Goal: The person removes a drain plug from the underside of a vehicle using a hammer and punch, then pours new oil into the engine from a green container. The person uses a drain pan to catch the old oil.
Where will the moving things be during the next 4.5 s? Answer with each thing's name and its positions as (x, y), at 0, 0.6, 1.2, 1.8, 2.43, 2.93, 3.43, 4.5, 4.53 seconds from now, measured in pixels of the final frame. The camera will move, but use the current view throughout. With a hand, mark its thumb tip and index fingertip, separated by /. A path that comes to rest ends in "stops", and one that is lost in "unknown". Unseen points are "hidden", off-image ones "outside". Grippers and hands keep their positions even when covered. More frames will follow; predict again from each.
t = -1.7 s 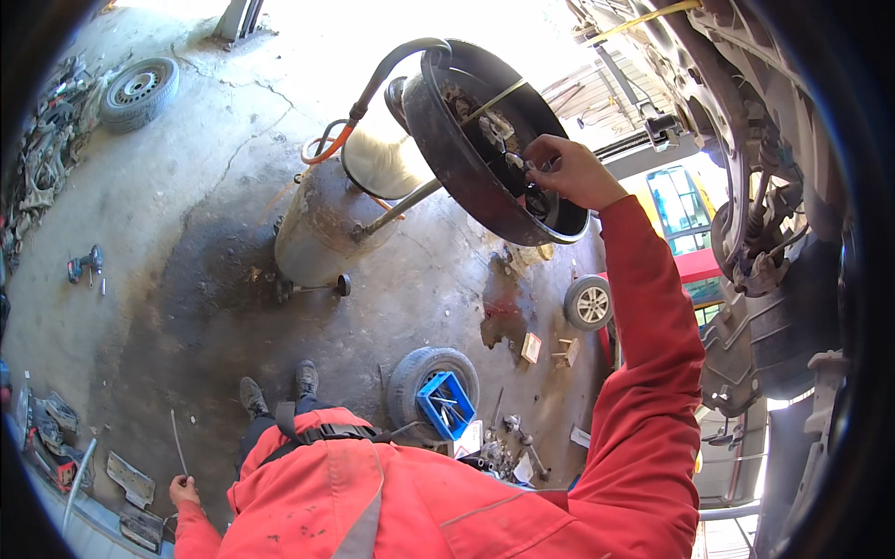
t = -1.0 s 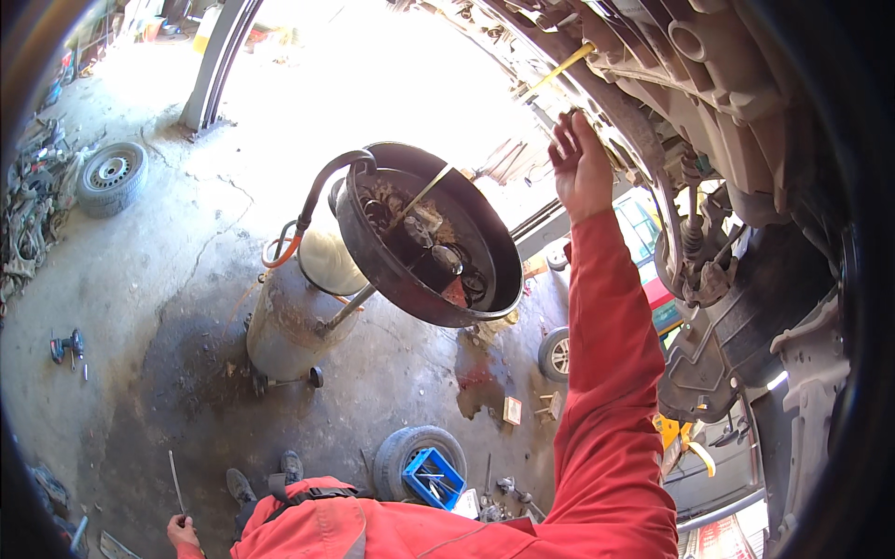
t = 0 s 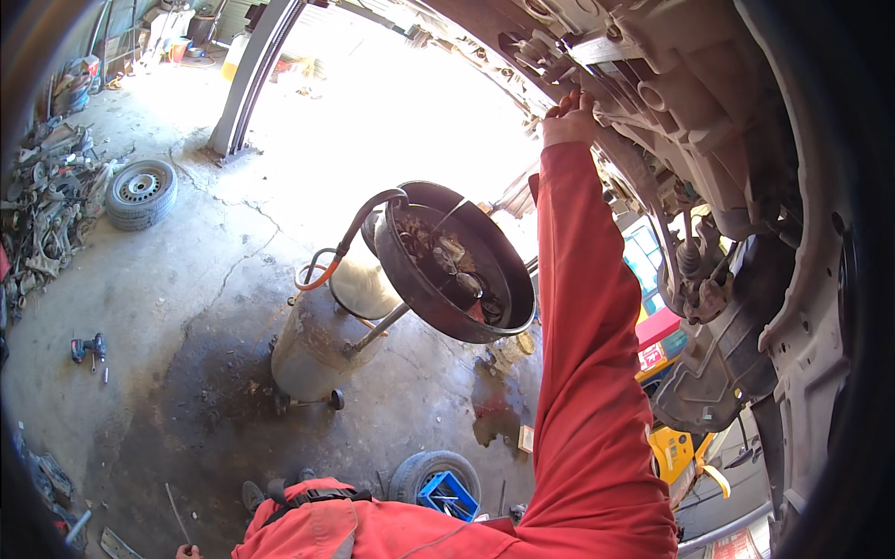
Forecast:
metal wrench: (178, 514) (177, 516) (179, 492) (184, 520) (174, 518) (165, 517) (169, 492) (396, 507) (392, 513)
left hand: (195, 544)/(191, 545) (194, 544)/(188, 545) (195, 522)/(190, 522) (205, 549)/(203, 551) (194, 549)/(190, 549) (180, 547)/(176, 547) (170, 521)/(166, 518) (392, 492)/(394, 490) (390, 496)/(392, 494)
right hand: (587, 91)/(582, 92) (587, 99)/(581, 90) (458, 234)/(445, 231) (359, 414)/(356, 416) (545, 165)/(544, 161) (514, 169)/(517, 170) unknown

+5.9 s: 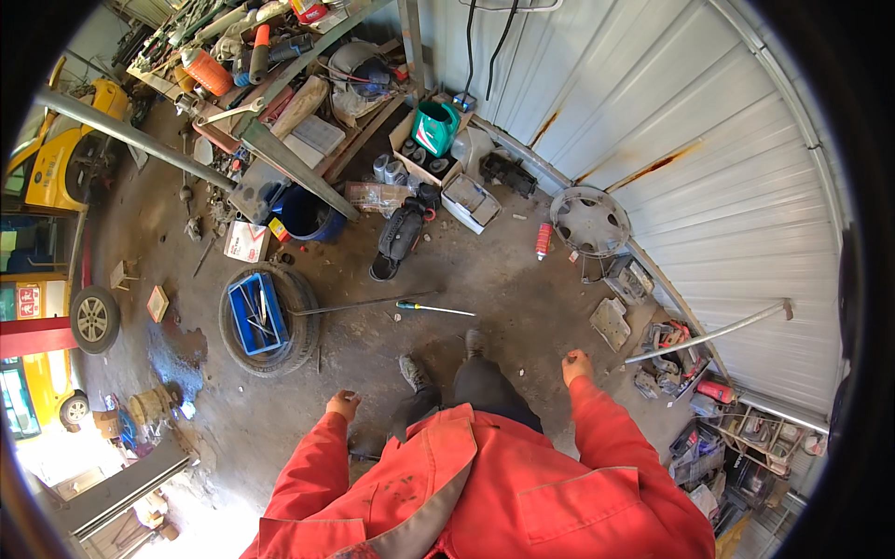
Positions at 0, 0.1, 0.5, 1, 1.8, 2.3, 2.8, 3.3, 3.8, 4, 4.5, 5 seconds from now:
green cut-open oil container: (435, 127) (435, 127) (435, 127) (429, 130) (410, 185) (382, 542) outside hidden hidden hidden hidden hidden
left hand: (358, 397)/(350, 393) (356, 390)/(349, 388) (425, 228)/(415, 229) (457, 117)/(444, 125) (459, 227)/(448, 221) outside outside outside outside outside outside unknown
right hand: (564, 360)/(569, 356) (570, 357)/(576, 352) (593, 336)/(599, 331) (657, 345)/(662, 343) (591, 229)/(590, 225) (538, 261)/(536, 254) (501, 255)/(497, 249) (463, 282)/(461, 276) (452, 345)/(450, 339) (428, 346)/(426, 339) (404, 335)/(402, 328) (398, 332)/(396, 325)

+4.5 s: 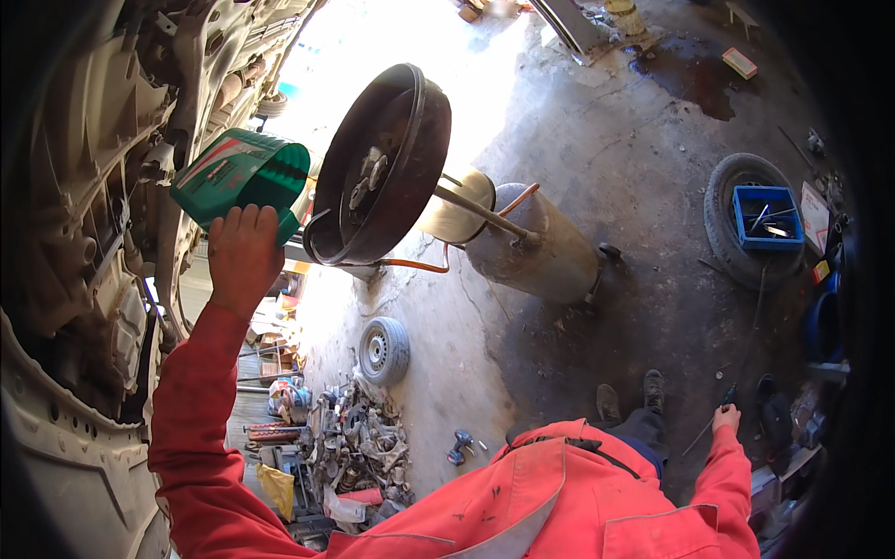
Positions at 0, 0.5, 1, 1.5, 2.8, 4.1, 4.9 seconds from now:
green cut-open oil container: (243, 180) (254, 191) (253, 173) (250, 184) (246, 186) (250, 186) (274, 200)
left hand: (266, 232)/(267, 227) (258, 231)/(250, 221) (179, 184)/(178, 183) (170, 173)/(168, 170) (177, 171)/(175, 176) (188, 170)/(184, 176) (216, 180)/(211, 184)
right hand: (721, 410)/(725, 409) (725, 404)/(730, 403) (695, 159)/(688, 143) (167, 150)/(185, 133) (164, 123)/(170, 127) (231, 125)/(232, 112) (257, 141)/(265, 131)

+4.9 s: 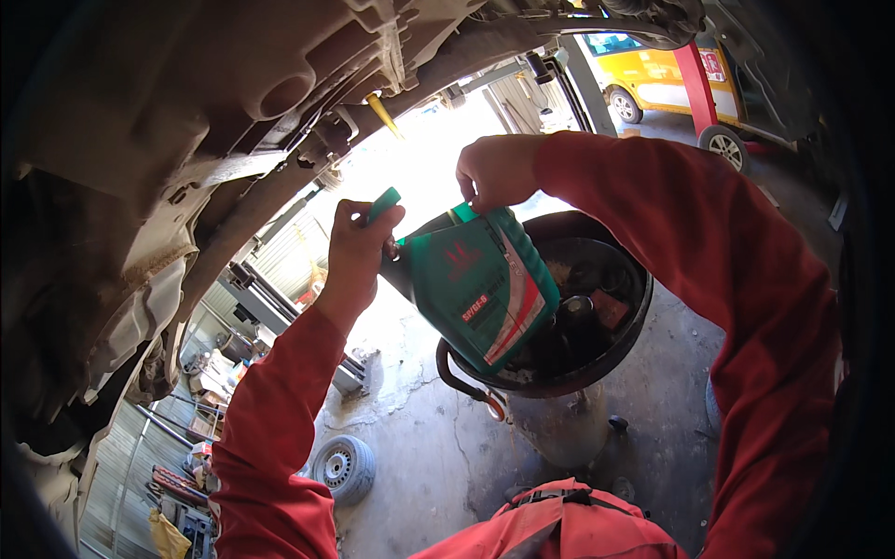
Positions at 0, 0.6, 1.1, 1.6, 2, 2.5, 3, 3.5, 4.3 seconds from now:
small metal drain plug: hidden hidden hidden (560, 186) (581, 262) (754, 327) hidden hidden hidden
left hand: (397, 212)/(373, 211) (401, 212)/(382, 211) (397, 216)/(379, 212) (397, 221)/(380, 215) (404, 216)/(388, 211) (401, 218)/(386, 212) (387, 228)/(374, 219) stops
right hand: (476, 205)/(484, 199) (495, 206)/(501, 204) (488, 207)/(493, 203) (566, 193)/(568, 190) (589, 261)/(587, 248) (749, 336)/(749, 332) (717, 538)/(718, 543) (715, 504)/(717, 504) (708, 508)/(711, 507)

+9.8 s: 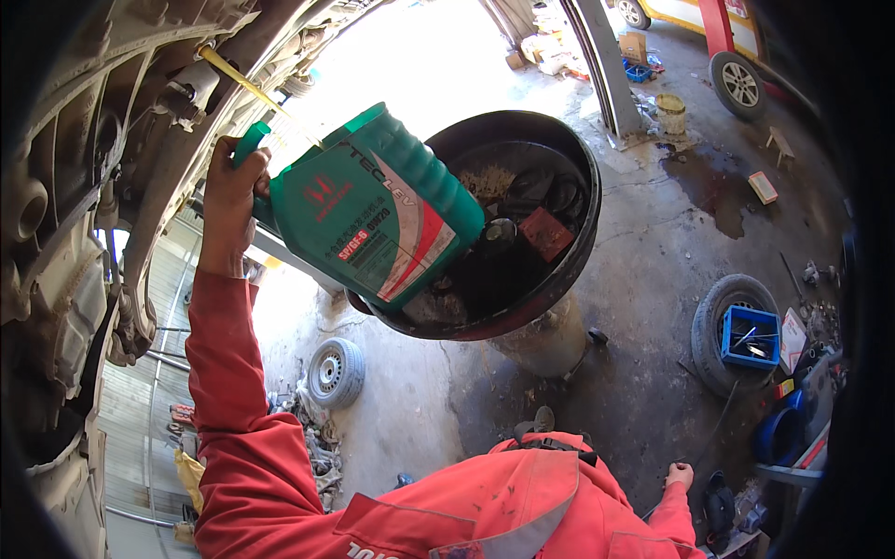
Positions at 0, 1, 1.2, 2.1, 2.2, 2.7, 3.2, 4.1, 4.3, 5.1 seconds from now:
left hand: (267, 151)/(252, 146) (255, 163)/(241, 160) (256, 163)/(240, 160) (262, 167)/(251, 163) (264, 167)/(255, 161) (253, 179)/(241, 173) (258, 184)/(249, 176) (256, 199)/(247, 199) (256, 195)/(251, 187) (258, 184)/(268, 184)

